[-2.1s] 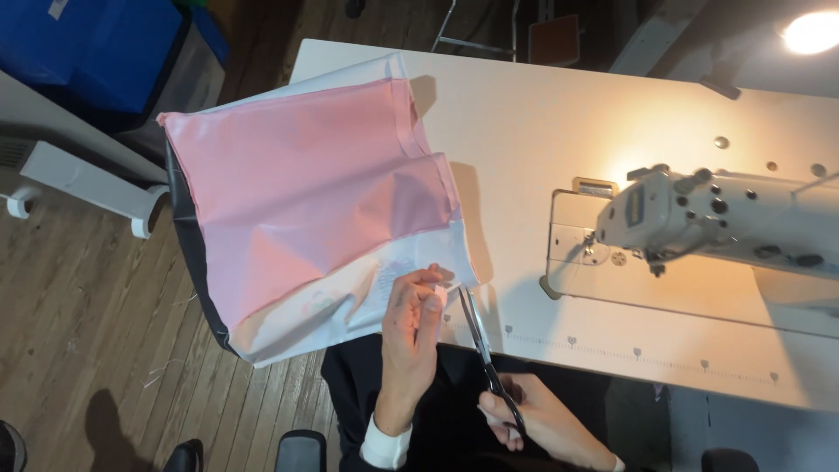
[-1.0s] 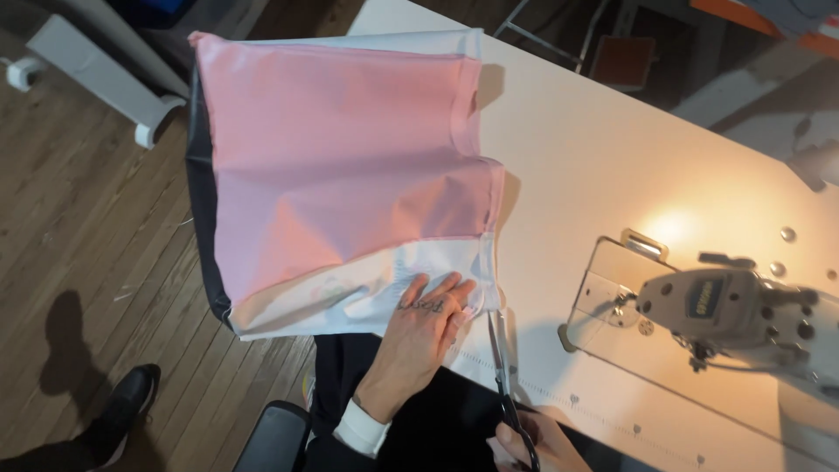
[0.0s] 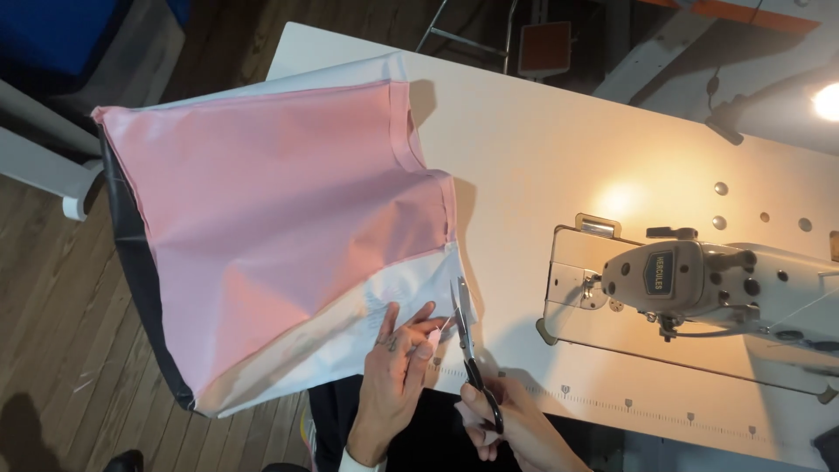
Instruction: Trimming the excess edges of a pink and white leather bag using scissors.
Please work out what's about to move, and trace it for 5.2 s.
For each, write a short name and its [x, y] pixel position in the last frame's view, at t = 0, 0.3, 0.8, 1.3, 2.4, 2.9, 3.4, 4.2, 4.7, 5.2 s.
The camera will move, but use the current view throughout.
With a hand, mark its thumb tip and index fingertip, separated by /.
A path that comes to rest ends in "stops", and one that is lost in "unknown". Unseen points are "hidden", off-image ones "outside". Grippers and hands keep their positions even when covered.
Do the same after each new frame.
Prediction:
pink and white leather bag: [288, 229] [292, 231] [297, 235] [297, 242] [331, 332] [331, 332] [331, 332] [178, 296] [265, 305] [327, 296]
black-handled scissors: [471, 363] [477, 367] [475, 354] [475, 339] [587, 374] [576, 375] [556, 377] [621, 191] [495, 373] [507, 382]
thin pink leather strip: [437, 336] [440, 342] [449, 352] [459, 361] [486, 412] outside [638, 218] stops
left hand: [426, 336]/[427, 347] [432, 344]/[431, 352] [435, 362]/[434, 374] [437, 376]/[425, 387] [718, 210]/[680, 197] outside [403, 46]/[424, 12] outside [407, 121]/[389, 45] [410, 226]/[398, 188]
right hand: [467, 383]/[474, 403] [467, 386]/[480, 415] [466, 377]/[472, 402] [464, 362]/[460, 380] [551, 426]/[561, 422] unknown

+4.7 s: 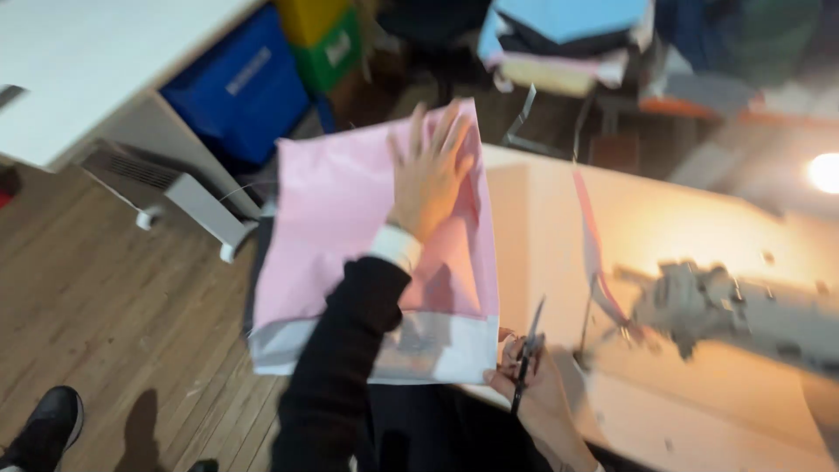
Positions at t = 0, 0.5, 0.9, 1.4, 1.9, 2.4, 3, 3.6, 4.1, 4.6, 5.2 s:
pink and white leather bag: [374, 256] [405, 281] [400, 272] [406, 266] [402, 271] [401, 291] [404, 275] stops
black-handled scissors: [528, 351] [543, 379] [567, 405] [557, 407] [542, 429] [532, 442] [535, 388] [530, 363] [530, 365] [526, 364] [519, 329]
left hand: [467, 160]/[459, 117] [467, 244]/[460, 218] [500, 278]/[485, 273] [487, 291]/[484, 289] [509, 320]/[497, 315] [521, 317]/[510, 326] [509, 301]/[506, 311] [510, 294]/[508, 305] [508, 295]/[506, 307] stops
right hand: [490, 377]/[511, 358] [543, 418]/[556, 394] [563, 426]/[561, 448] [546, 415]/[550, 451] [538, 459]/outside outside [527, 395]/[533, 434] [523, 373]/[533, 408] [518, 380]/[539, 412] [512, 375]/[532, 403] [503, 347]/[526, 370]

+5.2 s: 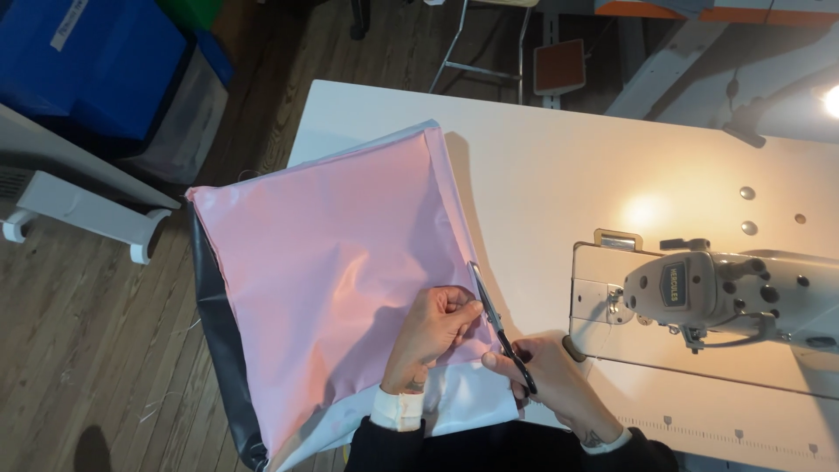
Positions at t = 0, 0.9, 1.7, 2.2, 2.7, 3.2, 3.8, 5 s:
pink and white leather bag: [347, 291] [343, 283] [336, 296] [334, 301] [336, 319] [350, 257] [345, 171] [322, 216]
black-handled scissors: [499, 330] [471, 263] [457, 227] [491, 311] [511, 198] [497, 85] [613, 228] [304, 194]
left hand: [478, 301]/[476, 315] [469, 321]/[462, 335] [459, 342]/[454, 353] [430, 239]/[411, 251] [434, 206]/[424, 212] [435, 146]/[427, 135] [472, 325]/[479, 309] [437, 381]/[428, 368]
right hand: [484, 357]/[513, 377] [456, 285]/[474, 309] [440, 247]/[452, 265] [482, 332]/[480, 348] [463, 228]/[477, 226] [442, 116]/[452, 109] [517, 289]/[520, 237] [346, 206]/[331, 180]

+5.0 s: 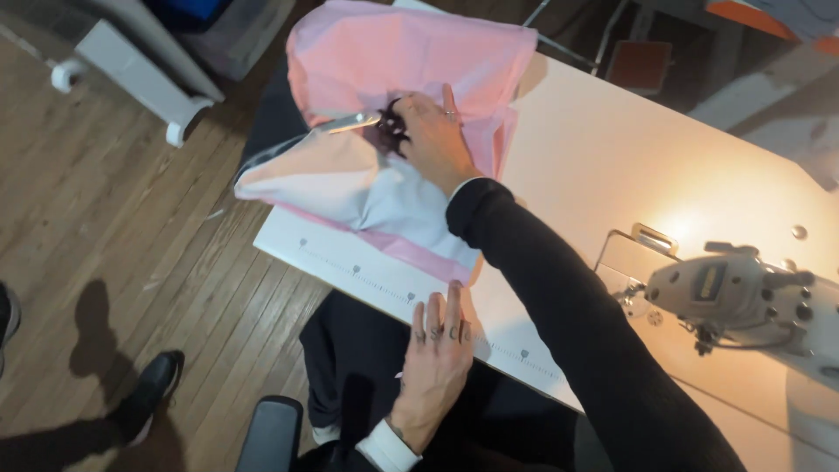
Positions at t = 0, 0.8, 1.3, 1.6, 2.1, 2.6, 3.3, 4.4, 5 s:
pink and white leather bag: [387, 144] [399, 142] [400, 137] [398, 121] [394, 144] [401, 136] [398, 137] [402, 141] [412, 142]
black-handled scissors: [371, 121] [548, 228] [544, 222] [491, 261] [533, 258] [468, 295] [488, 298] [545, 356] [538, 353]
left hand: [459, 331]/[453, 317] [449, 269]/[457, 245] [460, 208]/[454, 204] [484, 217]/[503, 221] [494, 175]/[514, 152] [513, 178]/[526, 128] [510, 167]/[527, 129] [504, 286]/[519, 265] [508, 274]/[513, 268]
right hand: [408, 144]/[401, 112] [507, 272]/[530, 247] [490, 239]/[509, 216] [478, 278]/[485, 236] [509, 266]/[523, 246] [511, 316]/[503, 290] [497, 318]/[514, 287] [545, 376]/[546, 408] [538, 368]/[542, 398]

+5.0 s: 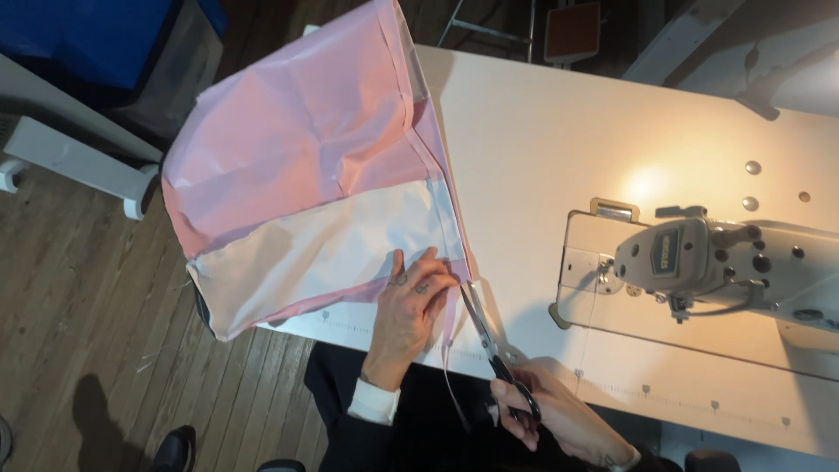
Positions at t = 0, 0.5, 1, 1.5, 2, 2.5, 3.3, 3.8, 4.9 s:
black-handled scissors: [496, 359] [497, 352] [488, 354] [472, 346] [472, 349] [474, 341] [481, 347] [482, 359] [480, 354]
left hand: [449, 288]/[452, 282] [453, 289]/[452, 283] [451, 289]/[452, 283] [448, 291]/[452, 287] [441, 296]/[448, 292] [443, 287]/[447, 287] [443, 290]/[451, 287] [434, 268]/[435, 256] [456, 301]/[454, 273]
right hand: [496, 376]/[507, 403] [503, 376]/[502, 395] [487, 372]/[489, 392] [459, 362]/[465, 386] [460, 367]/[467, 394] [466, 365]/[472, 390] [466, 365]/[474, 390] [488, 376]/[485, 401] [479, 374]/[475, 405]

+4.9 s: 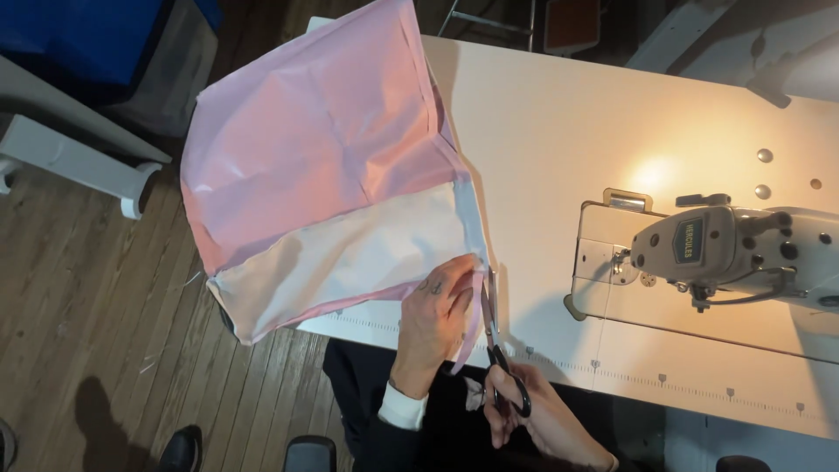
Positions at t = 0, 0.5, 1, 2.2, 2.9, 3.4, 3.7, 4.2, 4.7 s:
pink and white leather bag: [334, 177] [331, 181] [320, 200] [327, 181] [344, 184] [351, 203] stops
black-handled scissors: [494, 347] [488, 356] [479, 348] [491, 341] [498, 344] [509, 388] [512, 396] [517, 396] [508, 402]
left hand: [471, 294]/[468, 265] [466, 292]/[470, 276] [470, 301]/[467, 289] [461, 280]/[461, 268] [466, 303]/[473, 288] [489, 312]/[484, 300] [496, 323]/[488, 324] [489, 311]/[476, 312] [476, 310]/[463, 309]
right hand: [495, 368]/[491, 399] [489, 375]/[487, 407] [482, 361]/[477, 387] [490, 371]/[480, 392] [495, 374]/[495, 400] [519, 410]/[509, 443] [517, 418]/[511, 449] [519, 428]/[511, 455] [510, 429]/[505, 454]

